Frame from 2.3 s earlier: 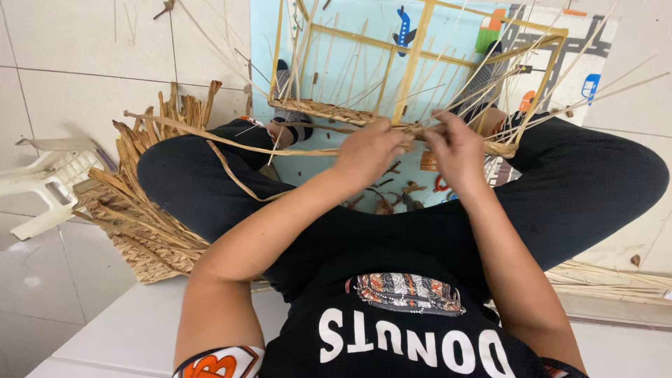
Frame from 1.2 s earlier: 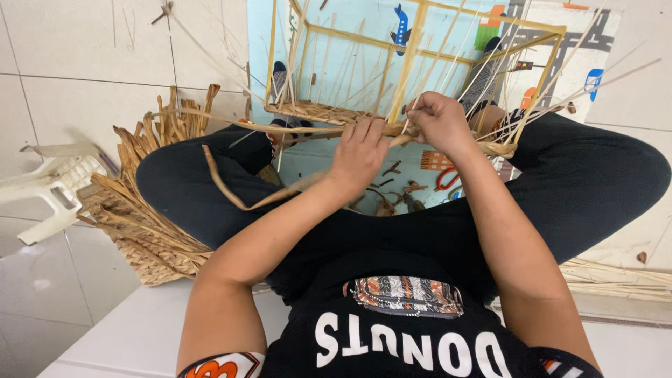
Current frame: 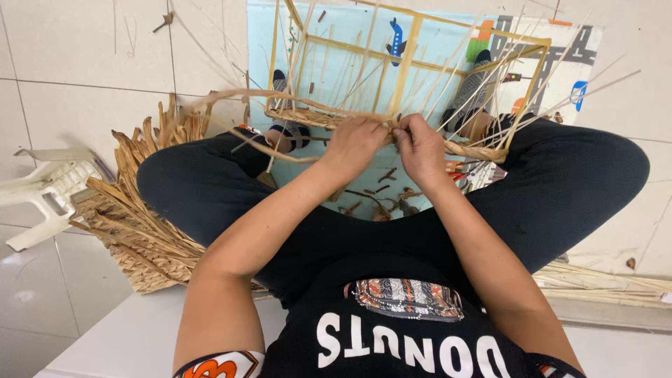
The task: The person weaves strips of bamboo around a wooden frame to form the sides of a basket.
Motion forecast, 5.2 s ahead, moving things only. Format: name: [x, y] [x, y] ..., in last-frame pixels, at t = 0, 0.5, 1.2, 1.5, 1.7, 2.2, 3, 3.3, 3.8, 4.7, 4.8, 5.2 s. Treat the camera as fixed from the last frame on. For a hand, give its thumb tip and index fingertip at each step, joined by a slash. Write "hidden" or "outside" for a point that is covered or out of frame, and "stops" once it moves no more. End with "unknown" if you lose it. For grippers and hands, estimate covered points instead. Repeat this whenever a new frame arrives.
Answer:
long tan weaving strip: [289, 99] [418, 52] [404, 60] [290, 232] [239, 121] [272, 109] [299, 107] [291, 102] [281, 161] [278, 122] [277, 120] [270, 119]
shorter tan weaving strip: [299, 160] [294, 147] [276, 169] [280, 167] [319, 157] [303, 122] [374, 151] [322, 204] [311, 205] [294, 195] [301, 198] [282, 132]
left hand: [382, 139]/[385, 130] [396, 104]/[392, 95] [374, 157]/[372, 152] [357, 154]/[362, 151] [278, 123]/[293, 125] [357, 131]/[363, 123] [360, 162]/[363, 155] [379, 112]/[381, 106] [382, 191]/[396, 180] [361, 152]/[360, 141] [380, 166]/[368, 144] [343, 120]/[345, 117]
right hand: [397, 132]/[402, 128] [401, 123]/[405, 121] [392, 107]/[390, 112] [311, 241]/[302, 225] [375, 148]/[376, 130] [403, 120]/[400, 113] [387, 126]/[390, 121] [393, 130]/[391, 124] [381, 124]/[383, 116] [385, 111]/[383, 109] [384, 111]/[383, 113] [384, 116]/[393, 108]

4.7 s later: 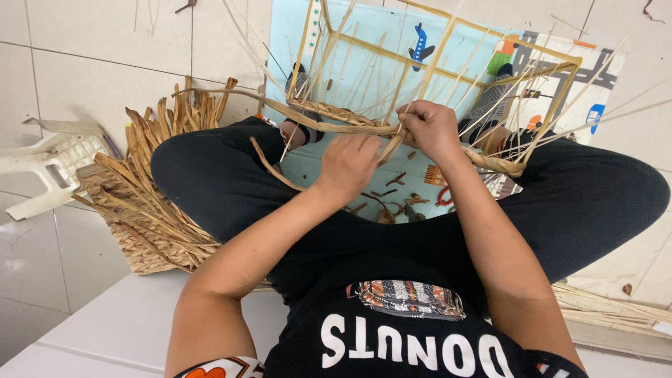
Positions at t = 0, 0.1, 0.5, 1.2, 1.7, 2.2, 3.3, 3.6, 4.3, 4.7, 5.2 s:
long tan weaving strip: [294, 116] [294, 113] [287, 111] [291, 109] [303, 136] [317, 152] [297, 122] [294, 118] [301, 111] [288, 104] [278, 123]
shorter tan weaving strip: [304, 190] [310, 194] [297, 126] [323, 108] [318, 99] [317, 93] [281, 105] [282, 101] [287, 152] [301, 147] [278, 140]
left hand: [376, 153]/[376, 141] [392, 168]/[382, 146] [359, 119]/[362, 117] [342, 134]/[346, 115] [388, 120]/[385, 100] [376, 178]/[388, 170] [356, 125]/[357, 120] [357, 119]/[356, 117] [383, 122]/[375, 121] [364, 156]/[370, 144] [326, 125]/[332, 119]
right hand: [403, 115]/[401, 113] [402, 114]/[400, 116] [402, 119]/[411, 112] [388, 128]/[398, 125] [392, 130]/[399, 126] [389, 124]/[396, 113] [391, 114]/[392, 113] [374, 134]/[382, 117] [383, 138]/[386, 133] [372, 121]/[376, 117] [385, 102]/[380, 98]

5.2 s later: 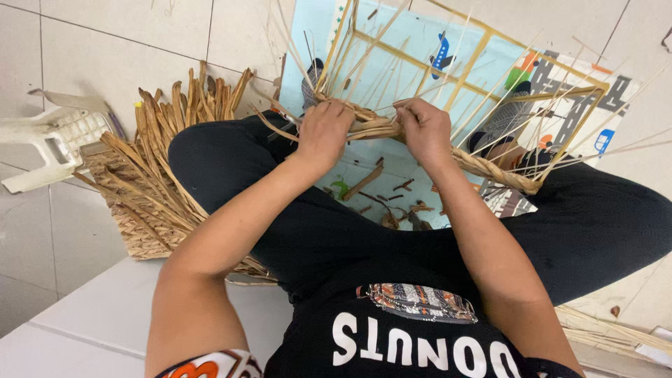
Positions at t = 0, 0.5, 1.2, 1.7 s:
long tan weaving strip: [294, 120] [305, 109] [310, 102] [303, 80]
shorter tan weaving strip: [292, 136] [296, 135] [314, 114] [321, 120]
left hand: [341, 126]/[348, 120] [363, 123]/[367, 117] [366, 134]/[376, 126] [379, 164]/[379, 156]
right hand: [402, 109]/[397, 104] [401, 112]/[399, 114] [385, 131]/[389, 125] [379, 121]/[384, 111]

